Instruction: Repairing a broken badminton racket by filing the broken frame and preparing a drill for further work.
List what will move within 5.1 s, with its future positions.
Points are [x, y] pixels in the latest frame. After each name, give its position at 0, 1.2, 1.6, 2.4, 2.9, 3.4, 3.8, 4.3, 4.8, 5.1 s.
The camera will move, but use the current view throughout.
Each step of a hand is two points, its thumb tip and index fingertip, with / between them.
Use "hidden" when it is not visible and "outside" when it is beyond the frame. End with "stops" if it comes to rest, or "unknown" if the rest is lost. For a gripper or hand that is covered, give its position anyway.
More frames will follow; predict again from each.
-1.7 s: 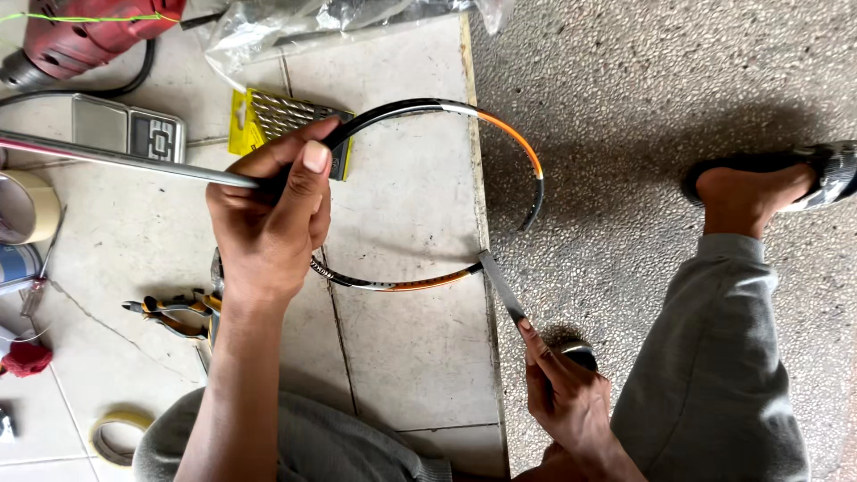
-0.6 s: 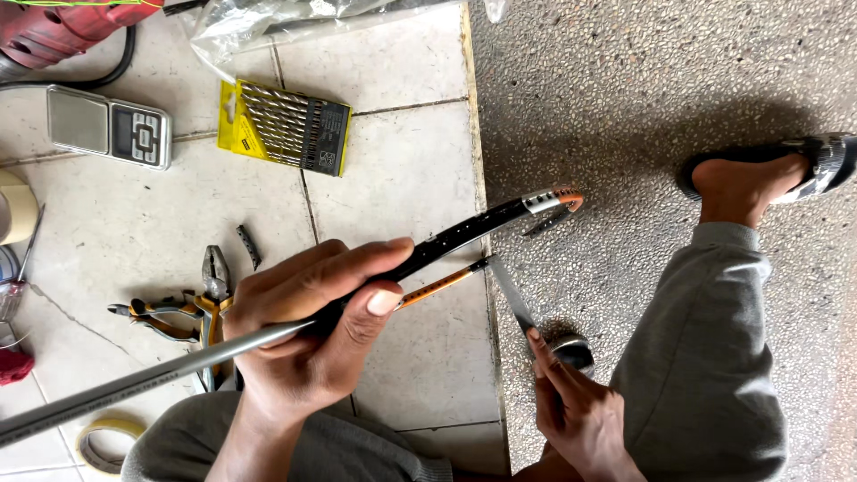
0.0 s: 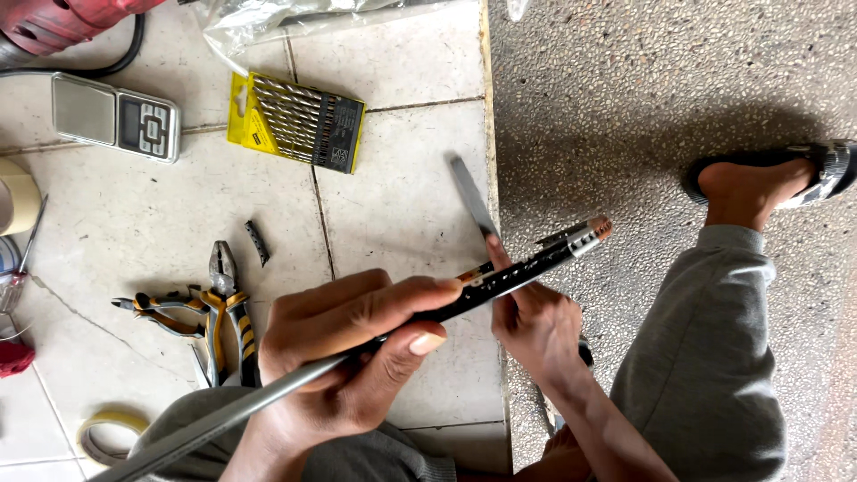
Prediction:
orange and black broken badminton racket: [362, 351] [531, 414] [540, 421] [622, 470] [624, 453] [615, 470] [560, 472] [542, 427] [380, 429] [351, 375]
flat metal file with dark handle: [487, 230] [534, 308] [529, 273] [506, 253] [504, 259] [520, 246] [511, 239] [522, 265] [528, 287] [509, 235]
left hand: [432, 333]/[449, 288] [491, 450]/[513, 412] [493, 462]/[514, 420] outside outside outside outside/[529, 469] [492, 464]/[529, 414] [460, 412]/[484, 350] [435, 342]/[452, 273]
right hand: [509, 281]/[499, 244] [554, 369]/[550, 332] [537, 331]/[537, 295] [524, 316]/[516, 277] [521, 315]/[516, 277] [531, 307]/[532, 272] [527, 301]/[524, 266] [539, 321]/[534, 285] [542, 336]/[537, 300] [536, 293]/[525, 261]

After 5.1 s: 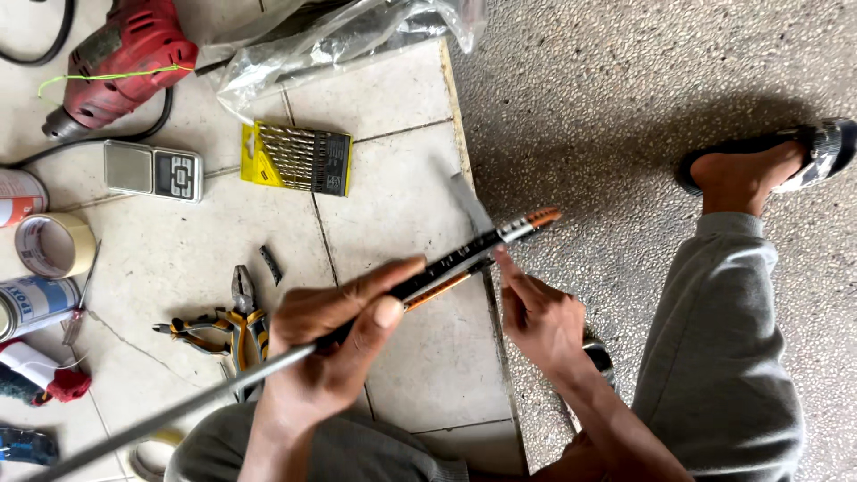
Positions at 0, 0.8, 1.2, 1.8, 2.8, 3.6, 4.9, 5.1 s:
orange and black broken badminton racket: [328, 341] [325, 324] [353, 382] [252, 233] [251, 210] [497, 475] [549, 469] [549, 478]
flat metal file with dark handle: [490, 236] [507, 298] [517, 264] [507, 281] [494, 268] [584, 382] [518, 285] [497, 268]
left hand: [393, 309]/[411, 257] [380, 296]/[400, 253] [411, 354]/[431, 303] [300, 192]/[321, 157] [282, 173]/[306, 153] outside/[473, 471] [444, 464]/[397, 477] outside
right hand: [522, 287]/[505, 257] [529, 339]/[517, 308] [535, 309]/[524, 276] [534, 321]/[522, 293] [521, 306]/[502, 279] [598, 420]/[596, 373] [511, 341]/[520, 301] [505, 323]/[503, 281]

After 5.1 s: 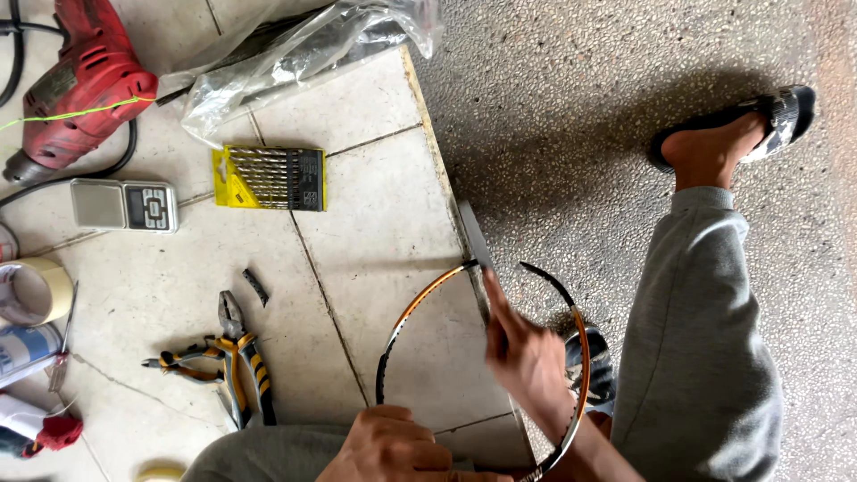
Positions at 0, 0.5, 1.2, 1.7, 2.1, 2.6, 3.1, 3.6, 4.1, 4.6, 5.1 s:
orange and black broken badminton racket: [552, 458] [526, 464] [500, 451] [456, 456] [412, 461] [383, 350] [408, 369] [475, 443] [450, 422] [444, 411] [441, 412]
flat metal file with dark handle: [483, 261] [484, 261] [495, 231] [539, 337] [612, 279] [616, 246] [603, 243] [610, 266] [521, 288] [510, 225] [508, 218]
left hand: [465, 474]/[479, 476] [485, 474]/[499, 450] [468, 459]/[491, 439] [424, 463]/[444, 449] outside/[393, 467] [369, 342]/[375, 340] [391, 372]/[405, 357] [467, 376]/[455, 392] [482, 262]/[486, 262] [476, 263]/[481, 262] [474, 262]/[485, 260]
right hand: [497, 313]/[490, 273] [502, 310]/[493, 270] [505, 284]/[499, 248] [544, 359]/[538, 341] [594, 293]/[561, 291] [577, 274]/[588, 256] [570, 263]/[578, 245] [588, 296]/[594, 286] [529, 345]/[528, 300] [514, 290]/[517, 245] [513, 282]/[508, 236]

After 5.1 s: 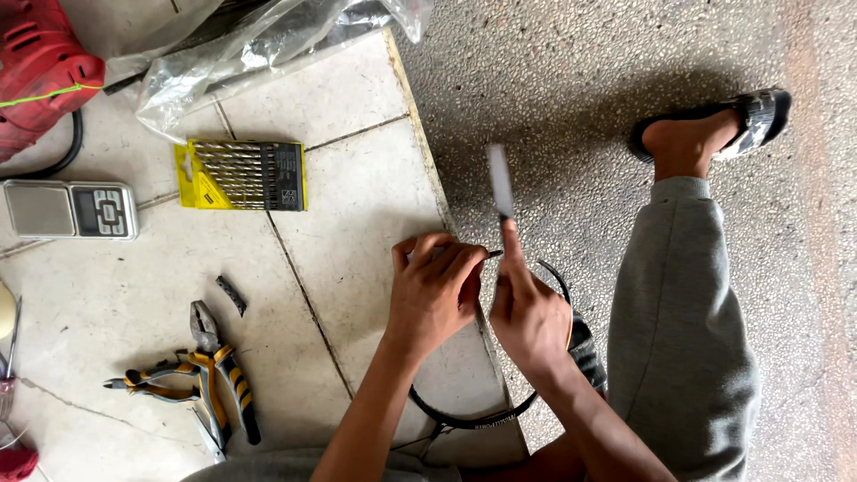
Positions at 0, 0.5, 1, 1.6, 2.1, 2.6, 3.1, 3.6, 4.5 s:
orange and black broken badminton racket: [445, 420] [443, 421] [447, 432] outside outside [483, 412] outside outside outside
flat metal file with dark handle: [505, 214] [508, 212] [517, 216] [679, 283] [628, 353] [495, 402] [442, 329] [480, 420] [419, 366]
left hand: [472, 261]/[485, 259] [471, 263]/[484, 260] [476, 268]/[481, 255] [455, 316]/[453, 294] outside [499, 396]/[490, 393] [487, 398]/[491, 405] [467, 411]/[465, 411] [488, 458]/[486, 455]
right hand: [512, 280]/[506, 233] [513, 284]/[507, 235] [525, 280]/[517, 227] [680, 326]/[678, 272] [640, 430]/[634, 357] [529, 449]/[517, 410] [486, 395]/[464, 342] [526, 463]/[506, 427] [489, 434]/[435, 371]

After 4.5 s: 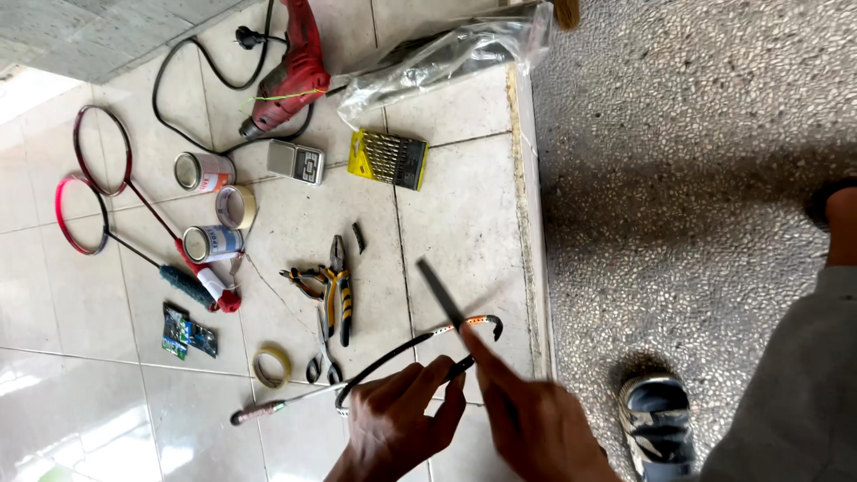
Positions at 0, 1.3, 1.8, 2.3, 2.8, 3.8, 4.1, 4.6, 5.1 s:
orange and black broken badminton racket: [344, 387] [362, 369] [358, 369] [353, 362] [339, 358] [335, 372] [237, 402] [533, 242] [522, 431]
flat metal file with dark handle: [457, 319] [489, 341] [481, 370] [495, 372] [493, 386] [497, 309] [589, 299] outside [582, 424]
left hand: [453, 367]/[452, 364] [493, 413]/[471, 442] [487, 413]/[464, 444] [483, 403]/[459, 433] [462, 386]/[440, 415] [451, 388]/[426, 421] [437, 395]/[409, 412] [599, 464]/[584, 456] outside
right hand: [495, 394]/[468, 328] [527, 415]/[504, 362] [522, 431]/[493, 379] [528, 434]/[501, 370] [515, 441]/[501, 397] [512, 380]/[506, 314] [566, 332]/[560, 330] outside [525, 433]/[536, 413]

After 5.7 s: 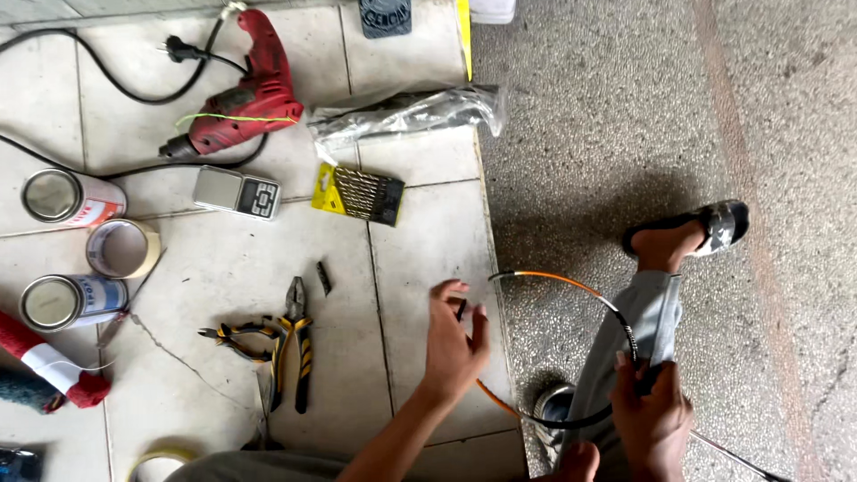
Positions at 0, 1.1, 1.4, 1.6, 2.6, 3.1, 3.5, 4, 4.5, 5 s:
orange and black broken badminton racket: [603, 415] [586, 448] [582, 443] [572, 437] [581, 436] [600, 463] [659, 237] [594, 210] [601, 232] [592, 199]
flat metal file with dark handle: [651, 361] [589, 370] [551, 332] [542, 334] [624, 322] [636, 341] [612, 351] [583, 365] [526, 319] [501, 306]
left hand: [484, 309]/[462, 284] [510, 299]/[509, 301] [509, 300]/[507, 300] [508, 296]/[506, 296] [508, 298]/[502, 300] [607, 469]/[610, 434] [666, 275]/[656, 245] [596, 231]/[611, 207] [623, 244]/[635, 223] [617, 209]/[624, 199]
right hand: [620, 361]/[645, 382] [612, 415]/[602, 409] [573, 377]/[557, 339] [568, 377]/[547, 337] [599, 339]/[609, 352] [611, 354]/[622, 378] unknown

